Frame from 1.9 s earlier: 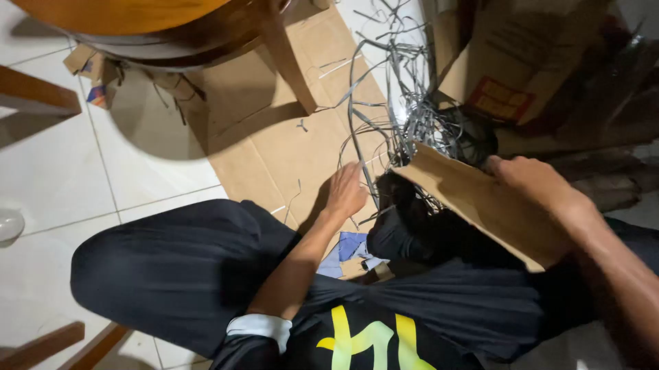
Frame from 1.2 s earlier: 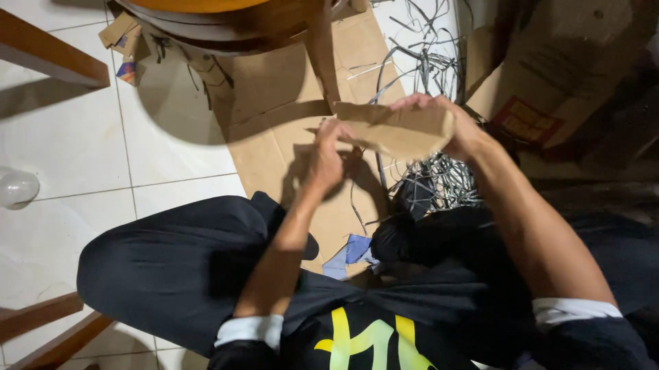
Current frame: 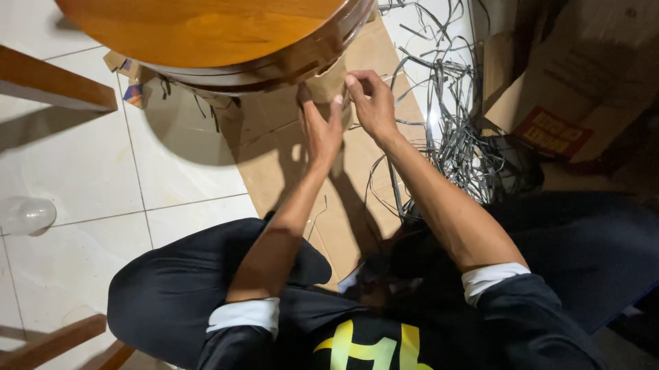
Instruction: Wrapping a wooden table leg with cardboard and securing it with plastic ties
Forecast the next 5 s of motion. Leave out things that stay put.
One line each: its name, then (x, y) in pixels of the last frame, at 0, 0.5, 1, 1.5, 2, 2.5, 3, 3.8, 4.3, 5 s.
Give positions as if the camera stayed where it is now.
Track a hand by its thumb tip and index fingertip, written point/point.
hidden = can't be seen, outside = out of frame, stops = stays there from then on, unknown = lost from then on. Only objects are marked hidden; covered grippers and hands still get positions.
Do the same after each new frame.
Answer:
brown cardboard piece: (329, 86) (333, 84) (332, 85) (330, 76) (332, 78) (324, 81) (313, 84) (334, 93) (341, 97) (342, 98)
tangled bunch of plastic ties: (458, 146) (458, 146) (458, 146) (458, 146) (458, 146) (458, 146) (458, 146) (458, 146) (458, 163) (450, 154)
left hand: (336, 98)/(303, 82) (337, 89)/(323, 77) (339, 88)/(327, 89) (342, 83)/(331, 88) (345, 81)/(317, 90) (341, 95)/(319, 83) (342, 78)/(326, 65) (345, 68)/(334, 67) (349, 73)/(339, 67) (350, 71)/(342, 66)
right hand: (348, 77)/(348, 77) (347, 79)/(342, 73) (348, 93)/(338, 73) (328, 103)/(336, 69) (331, 88)/(339, 86) (312, 95)/(317, 67) (308, 107)/(319, 76) (452, 184)/(450, 188) (496, 202)/(525, 209) (480, 158)/(478, 167)

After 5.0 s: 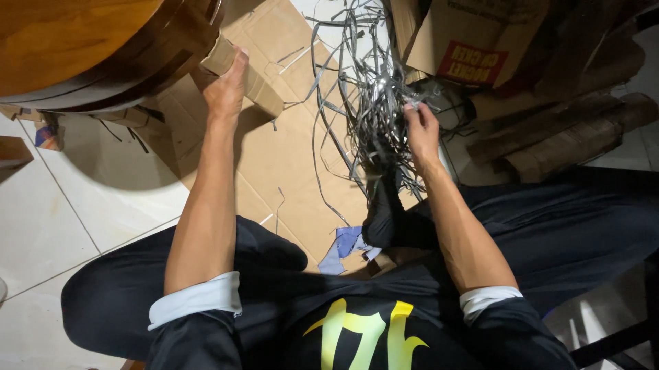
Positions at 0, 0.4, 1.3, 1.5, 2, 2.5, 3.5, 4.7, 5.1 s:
brown cardboard piece: (250, 82) (249, 82) (242, 79) (242, 81) (235, 83) (234, 83) (204, 68) (208, 87) (215, 101)
single grey plastic tie: hidden (437, 120) (472, 43) (477, 59) (436, 69) (382, 82) hidden (195, 103) (199, 104)
left hand: (244, 52)/(240, 49) (242, 52)/(238, 50) (240, 50)/(239, 50) (245, 52)/(236, 66) (245, 48)/(238, 51) (246, 46)/(244, 62) (249, 75)/(247, 92) (214, 87)/(223, 85) (226, 94)/(232, 87)
right hand: (408, 107)/(409, 116) (437, 121)/(436, 115) (486, 59)/(464, 74) (493, 51)/(460, 85) (431, 87)/(414, 83) (387, 83)/(384, 85) (216, 85)/(210, 57) (218, 87)/(228, 60) (229, 78)/(239, 54)

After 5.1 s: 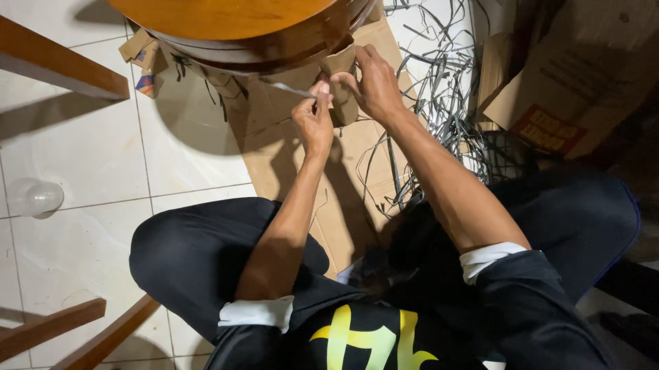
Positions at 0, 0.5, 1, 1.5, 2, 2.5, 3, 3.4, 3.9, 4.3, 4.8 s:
brown cardboard piece: (341, 86) (344, 73) (342, 72) (333, 73) stops
single grey plastic tie: (297, 90) (338, 109) (339, 114) (345, 92) (346, 81) (344, 68) (345, 76) (340, 72) (336, 81) (340, 74) (331, 60)
left hand: (322, 88)/(327, 85) (341, 101)/(339, 85) (342, 109)/(346, 94) (335, 91)/(344, 97) (349, 72)/(353, 75) (336, 75)/(338, 76) (335, 72)/(333, 78) (329, 77)/(330, 82) (330, 79)/(329, 81) (332, 77)/(333, 82) (314, 94)/(320, 93)
right hand: (332, 76)/(347, 59) (341, 66)/(345, 76) (336, 77)/(337, 86) (340, 81)/(345, 89) (355, 88)/(355, 91) (359, 64)/(361, 74) (358, 75)/(355, 80) (352, 73)/(354, 82) (347, 74)/(341, 79) (348, 70)/(344, 78) (367, 53)/(363, 55)

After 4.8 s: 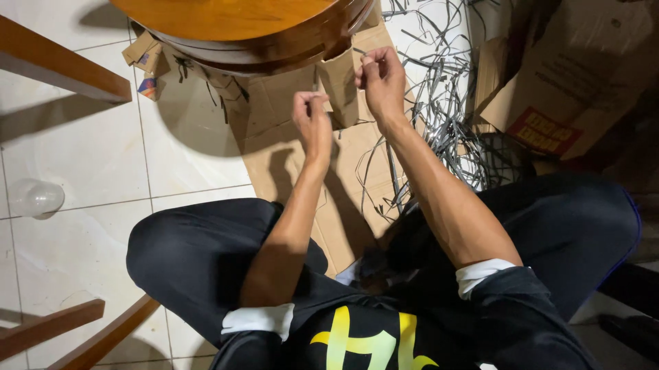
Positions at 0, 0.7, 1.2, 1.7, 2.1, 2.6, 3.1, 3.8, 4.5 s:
brown cardboard piece: (339, 86) (339, 86) (333, 62) (335, 67) (337, 68) (340, 74) stops
single grey plastic tie: (335, 66) (336, 83) (326, 81) (333, 87) (340, 91) (336, 79) (343, 78) (351, 67) (347, 72)
left hand: (318, 99)/(323, 99) (342, 93)/(341, 99) (331, 90)/(330, 96) (348, 106)/(342, 116) (360, 115)/(356, 121) (331, 99)/(332, 89) (360, 67)/(363, 77) (334, 91)/(337, 93) (357, 94)/(358, 95)
right hand: (369, 59)/(365, 61) (358, 67)/(356, 71) (335, 72)/(345, 51) (334, 69)/(358, 62) (342, 69)/(350, 81) (346, 81)/(343, 97) (355, 82)/(357, 96) (374, 34)/(376, 51) (374, 49)/(368, 53)

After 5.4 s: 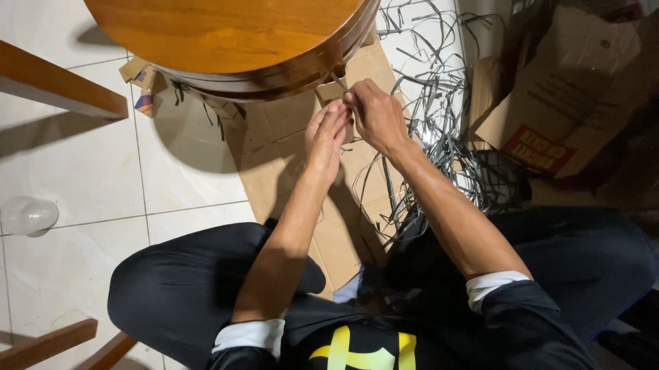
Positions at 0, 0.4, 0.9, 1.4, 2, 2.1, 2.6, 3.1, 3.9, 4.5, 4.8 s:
single grey plastic tie: (341, 85) (338, 93) (342, 106) (341, 101) (340, 94) (341, 95) (336, 99) (336, 105) (330, 95) (340, 95) (349, 107)
left hand: (335, 108)/(339, 101) (341, 102)/(340, 104) (346, 111)/(348, 97) (336, 114)/(337, 128) (316, 107)/(321, 118) (314, 107)/(319, 118) (298, 106)/(303, 118) (302, 111)/(307, 125) (330, 101)/(330, 102) (342, 98)/(342, 107) (342, 98)/(342, 106)
right hand: (348, 98)/(354, 104) (352, 106)/(355, 108) (350, 116)/(349, 122) (355, 82)/(358, 86) (353, 82)/(358, 91) (354, 82)/(356, 91) (349, 69)/(352, 91) (343, 58)/(340, 76) (332, 59)/(329, 69) (338, 61)/(332, 67) (357, 48)/(352, 54)

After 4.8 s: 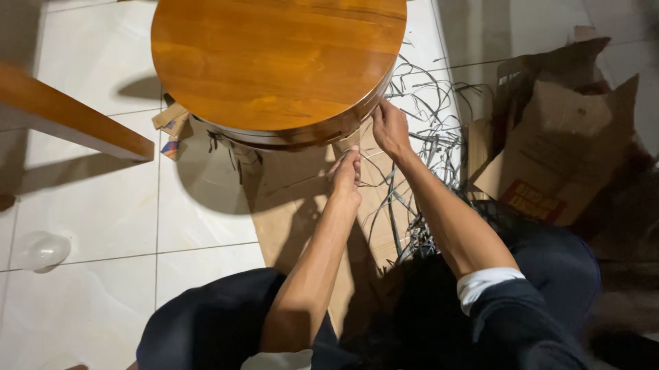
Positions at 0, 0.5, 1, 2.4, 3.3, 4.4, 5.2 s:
single grey plastic tie: (366, 154) (359, 150) (352, 160) (358, 149) (363, 145) (356, 149) (349, 147)
left hand: (358, 147)/(358, 154) (355, 145)/(354, 149) (354, 144)/(353, 147) (355, 142)/(352, 145) (357, 148)/(352, 148) (358, 152)/(354, 150) (335, 204)/(324, 199)
right hand: (375, 106)/(370, 111) (368, 145)/(367, 148) (358, 158)/(353, 162) (356, 152)/(355, 147) (362, 141)/(366, 137) (363, 142)/(366, 139) (404, 216)/(411, 212)

